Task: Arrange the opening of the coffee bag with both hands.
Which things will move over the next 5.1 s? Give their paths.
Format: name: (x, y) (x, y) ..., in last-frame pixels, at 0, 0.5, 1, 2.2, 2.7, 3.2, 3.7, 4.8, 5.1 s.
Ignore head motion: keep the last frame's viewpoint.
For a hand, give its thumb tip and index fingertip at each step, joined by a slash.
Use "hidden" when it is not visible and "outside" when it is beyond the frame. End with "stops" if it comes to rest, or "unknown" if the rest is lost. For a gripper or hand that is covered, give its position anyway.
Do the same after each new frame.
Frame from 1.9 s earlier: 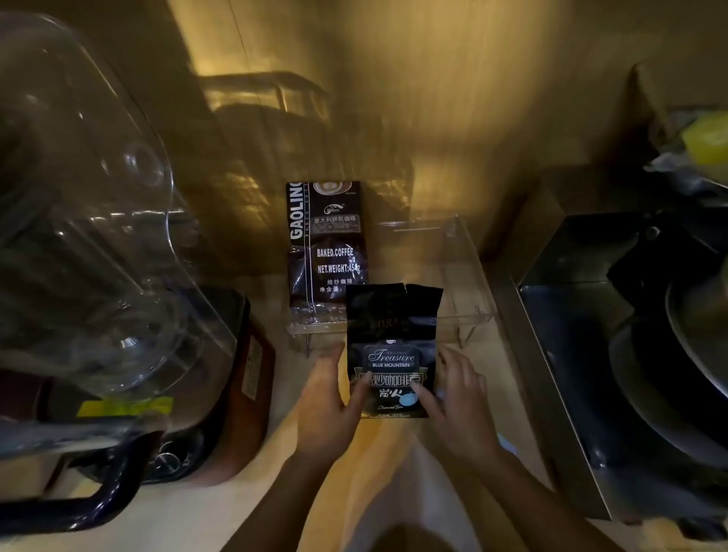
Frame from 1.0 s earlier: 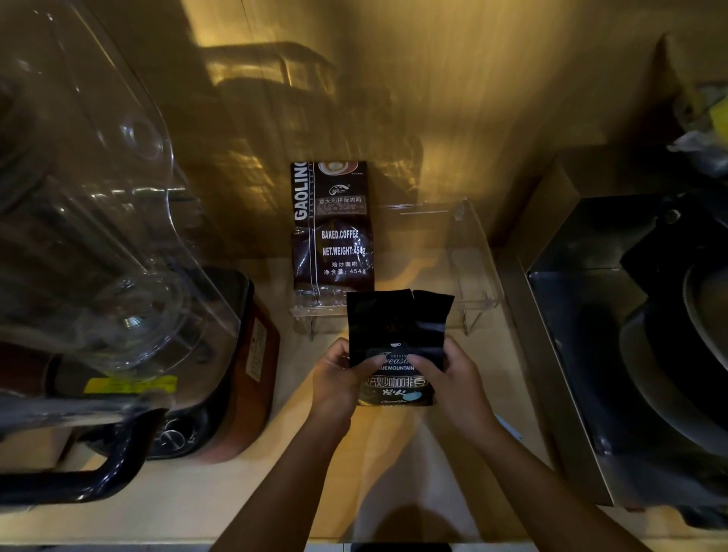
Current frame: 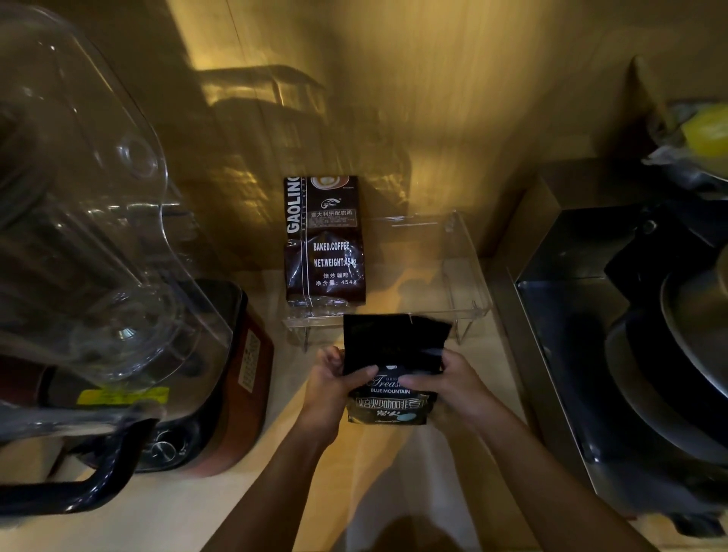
black Treasure coffee bag: (391, 376) (391, 398) (390, 389) (392, 392) (387, 409) (386, 414) (383, 414) (383, 428) (384, 428)
left hand: (373, 375)/(350, 355) (379, 393)/(383, 371) (375, 368)/(383, 379) (370, 365)/(380, 368) (354, 368)/(361, 386) (347, 368)/(353, 392) (333, 374)/(322, 358) (377, 392)/(383, 381) (380, 394)/(371, 398)
right hand: (400, 386)/(400, 354) (398, 394)/(395, 374) (408, 359)/(398, 367) (409, 367)/(398, 362) (420, 344)/(400, 368) (403, 363)/(394, 371) (417, 371)/(413, 389) (392, 395)/(388, 391) (394, 387)/(417, 403)

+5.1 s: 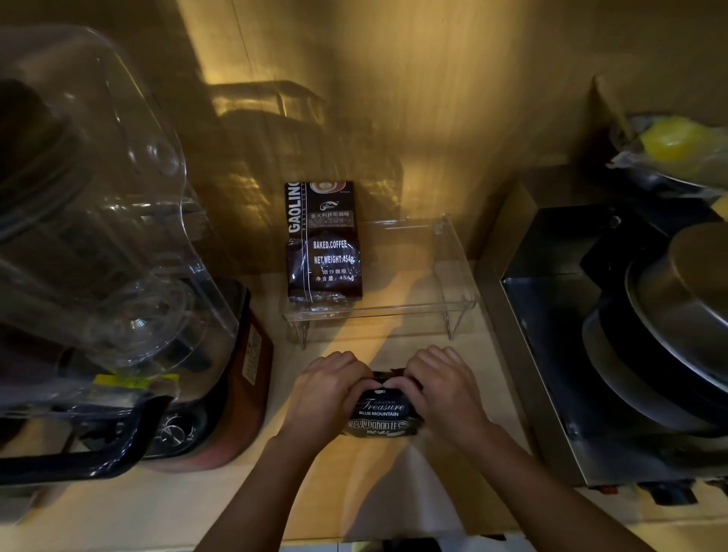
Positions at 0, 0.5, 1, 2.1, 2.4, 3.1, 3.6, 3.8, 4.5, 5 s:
black Treasure coffee bag: (382, 409) (385, 403) (376, 400) (376, 394) (376, 387) (367, 386) (367, 394) (368, 391) (382, 395) (374, 396)
left hand: (378, 375)/(370, 382) (385, 363)/(379, 371) (355, 368)/(342, 372) (371, 361)/(347, 370) (340, 354)/(349, 352) (334, 360)/(338, 359) (331, 361)/(337, 362) (329, 360)/(335, 362) (381, 370)/(381, 367) (350, 363)/(336, 374)
right hand: (391, 370)/(412, 386) (398, 368)/(395, 373) (420, 365)/(415, 365) (416, 355)/(415, 358) (424, 354)/(422, 356) (359, 374)/(350, 364) (373, 350)/(391, 364) (401, 363)/(400, 361) (403, 354)/(410, 363) (406, 360)/(408, 363)

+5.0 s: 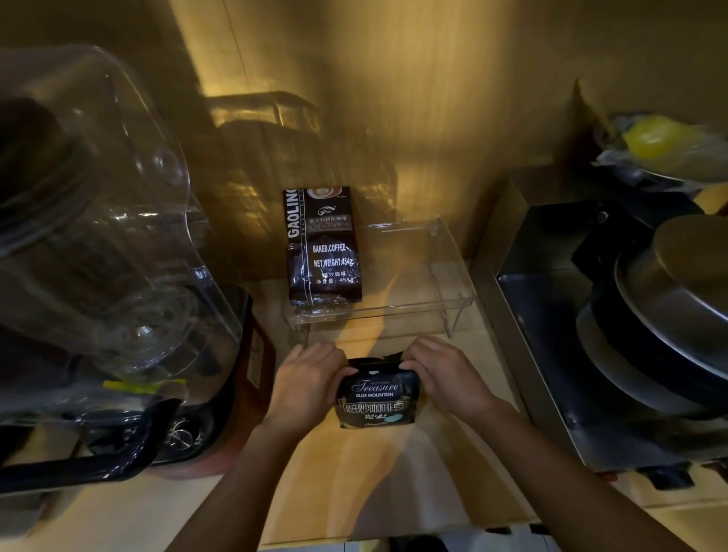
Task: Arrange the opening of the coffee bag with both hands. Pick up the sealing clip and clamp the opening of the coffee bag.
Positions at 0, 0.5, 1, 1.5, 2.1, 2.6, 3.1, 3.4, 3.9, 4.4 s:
light blue sealing clip: hidden hidden hidden (464, 394) (456, 361) (452, 362) (451, 359) (451, 359) (446, 351) (427, 343)
left hand: (353, 362)/(339, 373) (377, 372)/(369, 372) (386, 356)/(394, 352) (392, 353)/(397, 351) (375, 350)/(396, 342) (411, 353)/(403, 347) (408, 351)/(405, 350) (405, 357)/(404, 358) (405, 354)/(406, 346) (390, 333)/(392, 330)
right hand: (408, 358)/(410, 360) (405, 362)/(404, 364) (422, 355)/(422, 357) (456, 393)/(461, 382) (461, 376)/(458, 375) (441, 374)/(447, 358) (435, 367)/(431, 356) (437, 369)/(440, 357) (437, 368)/(442, 356) (423, 379)/(426, 370)

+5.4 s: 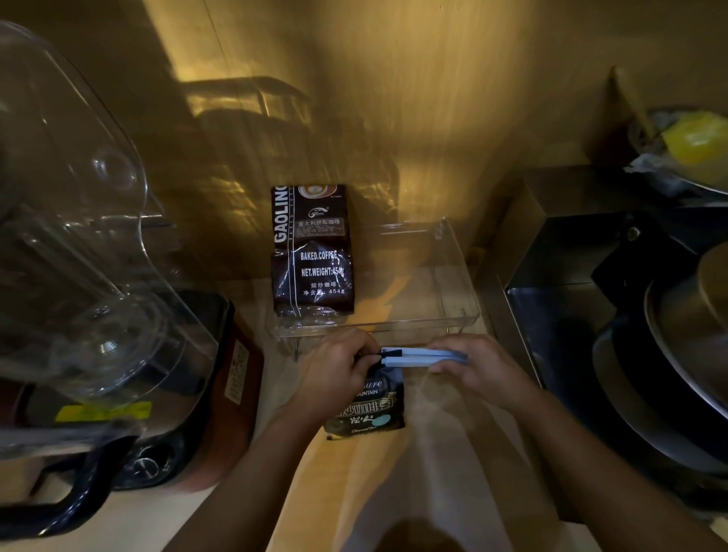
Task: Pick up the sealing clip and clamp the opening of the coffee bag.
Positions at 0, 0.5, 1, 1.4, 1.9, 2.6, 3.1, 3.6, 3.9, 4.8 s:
light blue sealing clip: (421, 357) (399, 356) (385, 358) (399, 357) (387, 358) (359, 372) (356, 372) (357, 372) (358, 370) (363, 368)
left hand: (376, 352)/(375, 352) (365, 351)/(365, 357) (368, 362)/(367, 363) (363, 363)/(369, 360) (362, 372)/(367, 363) (373, 371)/(377, 372) (368, 370)/(368, 369) (373, 365)/(372, 364) (363, 373)/(359, 352) (371, 367)/(362, 355)
right hand: (429, 365)/(422, 345) (409, 357)/(405, 341) (385, 358)/(386, 343) (414, 364)/(413, 353) (399, 363)/(399, 352) (383, 378)/(383, 361) (380, 377)/(381, 359) (380, 377)/(381, 361) (382, 375)/(385, 357) (391, 368)/(394, 359)

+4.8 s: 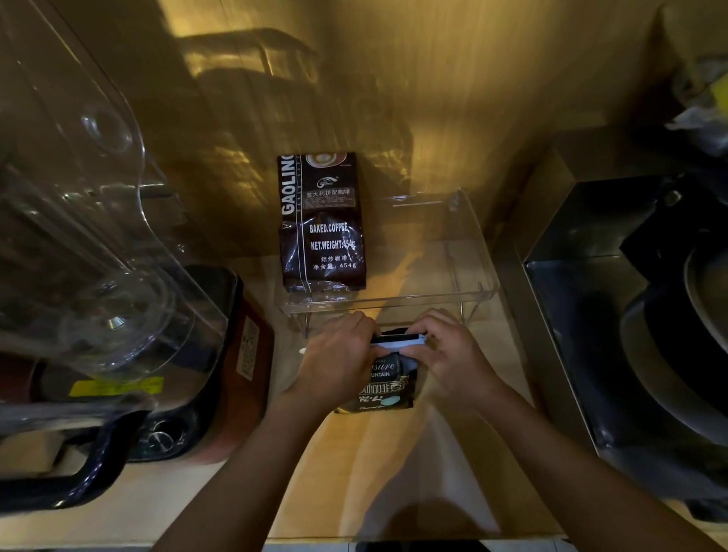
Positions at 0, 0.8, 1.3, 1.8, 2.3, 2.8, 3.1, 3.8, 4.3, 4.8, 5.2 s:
light blue sealing clip: (375, 344) (368, 345) (369, 351) (371, 350) (375, 350) (365, 354) (363, 354) (361, 356) (365, 353) (367, 350) (371, 349)
left hand: (384, 343)/(374, 330) (370, 343)/(365, 326) (351, 340)/(349, 344) (377, 350)/(374, 330) (364, 354)/(366, 344) (350, 356)/(349, 342) (350, 355)/(347, 344) (333, 362)/(323, 352) (335, 365)/(323, 359) (329, 360)/(323, 362) (333, 360)/(322, 342)
right hand: (405, 343)/(408, 335) (396, 345)/(396, 333) (395, 346)/(396, 336) (395, 347)/(393, 336) (387, 349)/(382, 336) (384, 348)/(381, 334) (371, 358)/(370, 335) (374, 353)/(371, 337) (355, 358)/(355, 351) (362, 364)/(359, 359) (359, 361)/(357, 350)

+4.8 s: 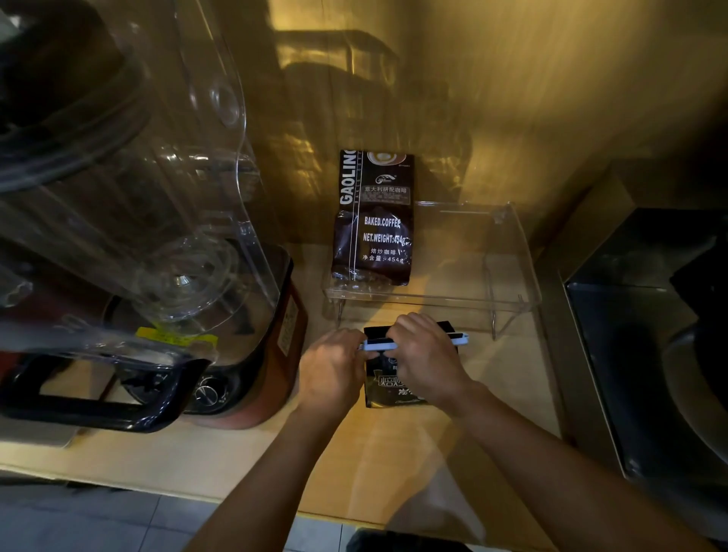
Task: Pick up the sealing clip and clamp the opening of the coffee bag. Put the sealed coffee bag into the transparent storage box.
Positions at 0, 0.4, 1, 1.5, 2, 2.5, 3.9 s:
black Treasure coffee bag: (400, 369) (401, 366) (405, 368) (408, 359) (412, 360) (487, 239) (481, 179)
light blue sealing clip: (404, 343) (408, 342) (404, 340) (406, 327) (410, 327) (495, 189) (485, 144)
left hand: (366, 346)/(361, 348) (370, 347)/(362, 328) (387, 361)/(370, 326) (402, 390)/(383, 338) (416, 407)/(388, 355) (469, 303)/(451, 250) (463, 213)/(430, 192)
right hand: (396, 355)/(396, 349) (394, 352)/(395, 341) (394, 346)/(403, 321) (417, 394)/(447, 326) (419, 407)/(430, 351) (476, 308)/(499, 235) (474, 224)/(494, 183)

